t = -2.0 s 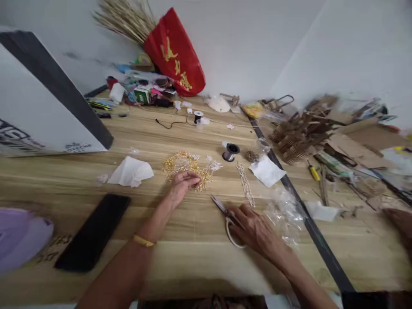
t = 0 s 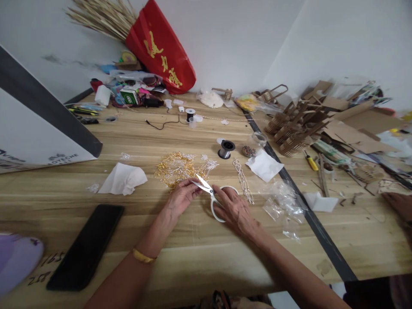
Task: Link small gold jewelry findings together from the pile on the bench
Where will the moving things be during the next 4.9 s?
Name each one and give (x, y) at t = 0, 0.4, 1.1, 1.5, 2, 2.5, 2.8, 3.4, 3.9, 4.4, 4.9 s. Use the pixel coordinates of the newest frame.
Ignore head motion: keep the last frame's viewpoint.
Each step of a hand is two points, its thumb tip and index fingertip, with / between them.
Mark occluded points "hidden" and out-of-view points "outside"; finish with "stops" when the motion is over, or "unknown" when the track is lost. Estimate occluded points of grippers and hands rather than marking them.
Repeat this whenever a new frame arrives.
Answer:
white-handled scissors: (214, 197) (214, 197) (214, 198) (214, 198) (211, 211) (213, 239) (214, 238) stops
right hand: (216, 205)/(212, 187) (216, 204)/(212, 188) (216, 206)/(212, 190) (216, 205)/(212, 190) (214, 220)/(205, 204) (220, 244)/(211, 235) (218, 235)/(210, 224) (202, 188)/(201, 189) (206, 188)/(203, 189) (207, 186)/(206, 189) (209, 185)/(208, 188)

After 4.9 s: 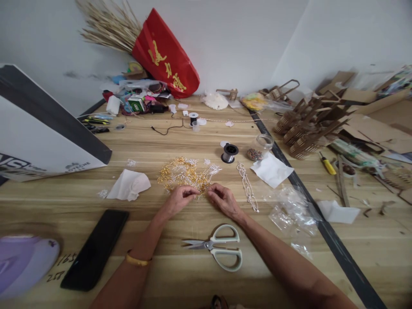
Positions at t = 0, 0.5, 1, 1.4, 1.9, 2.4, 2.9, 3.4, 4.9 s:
thin wire with small gold findings: (202, 193) (201, 196) (196, 202) (195, 203) (194, 201) (195, 204) (196, 203) (197, 203) hidden
left hand: (198, 197)/(201, 195) (196, 201)/(199, 199) (192, 203)/(194, 205) (189, 205)/(191, 206) (187, 201)/(189, 202) (185, 208)/(191, 208) (187, 206)/(191, 208) (186, 205)/(190, 207) (217, 222)/(212, 228)
right hand: (208, 193)/(208, 195) (208, 194)/(207, 196) (203, 205)/(201, 206) (201, 208)/(202, 211) (202, 209)/(202, 211) (202, 209)/(203, 211) (203, 209)/(204, 211) (205, 209)/(204, 211) (215, 187)/(211, 186)

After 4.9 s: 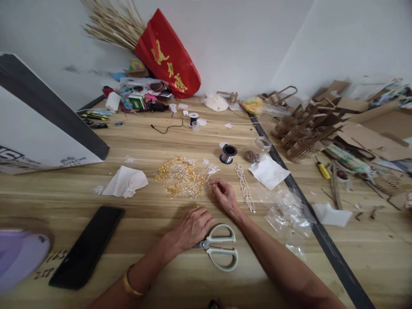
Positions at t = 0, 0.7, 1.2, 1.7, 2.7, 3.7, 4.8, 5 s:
left hand: (214, 220)/(209, 227) (209, 223)/(205, 229) (209, 229)/(208, 233) (210, 231)/(210, 236) stops
right hand: (213, 186)/(209, 185) (214, 183)/(211, 184) (209, 185)/(207, 186) (198, 183)/(195, 182) (196, 179)/(196, 180) (199, 180)/(198, 181) (176, 191)/(177, 193) (176, 191)/(177, 192)

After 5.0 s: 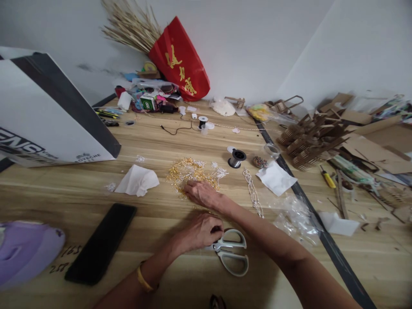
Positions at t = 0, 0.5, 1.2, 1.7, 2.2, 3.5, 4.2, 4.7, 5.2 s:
thin wire with small gold findings: hidden hidden (203, 190) (210, 197) (213, 203) (214, 207) (215, 204) stops
left hand: (220, 233)/(223, 238) (221, 221)/(222, 225) (207, 197)/(204, 188) (211, 200)/(207, 202) (211, 205)/(211, 207) (212, 207)/(214, 207) (211, 206)/(215, 207) stops
right hand: (188, 192)/(189, 193) (195, 187)/(193, 189) (206, 191)/(205, 191) (214, 199)/(212, 199) (214, 205)/(213, 205) (217, 212)/(213, 202) (221, 208)/(217, 207) (220, 206)/(215, 205) (222, 206)/(218, 204)

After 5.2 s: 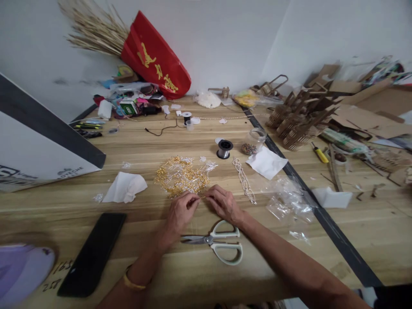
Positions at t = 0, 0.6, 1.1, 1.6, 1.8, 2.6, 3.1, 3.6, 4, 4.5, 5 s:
left hand: (197, 201)/(199, 202) (199, 201)/(199, 205) (200, 201)/(201, 203) (200, 204)/(201, 207) (202, 206)/(203, 197) (205, 203)/(203, 206) (204, 204)/(203, 205) (207, 204)/(204, 208) (209, 210)/(211, 216) (204, 210)/(209, 215) (204, 209)/(207, 215)
right hand: (208, 199)/(204, 198) (210, 198)/(206, 199) (212, 196)/(209, 197) (211, 200)/(209, 200) (208, 205)/(203, 203) (207, 204)/(203, 201) (206, 204)/(202, 202) (212, 191)/(208, 192) (212, 184)/(206, 178) (215, 195)/(212, 182) (223, 193)/(222, 196)

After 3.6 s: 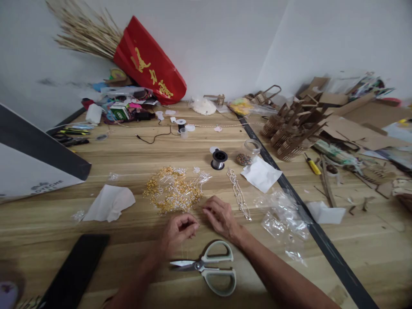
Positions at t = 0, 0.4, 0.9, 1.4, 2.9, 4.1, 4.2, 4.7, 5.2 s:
thin wire with small gold findings: (199, 223) hidden hidden hidden hidden hidden hidden (198, 223) (214, 223)
left hand: (199, 225)/(196, 230) (201, 231)/(203, 238) (196, 230)/(201, 236) (195, 229)/(199, 236) (193, 228)/(196, 234) (194, 227)/(196, 233) (194, 226)/(196, 232) (198, 224)/(198, 228) (211, 227)/(212, 231)
right hand: (205, 211)/(201, 211) (205, 200)/(199, 193) (208, 213)/(205, 197) (217, 210)/(215, 213) (204, 175)/(203, 177) (215, 175)/(212, 175) (215, 175)/(212, 174) (223, 172)/(222, 174) (232, 208)/(226, 210)

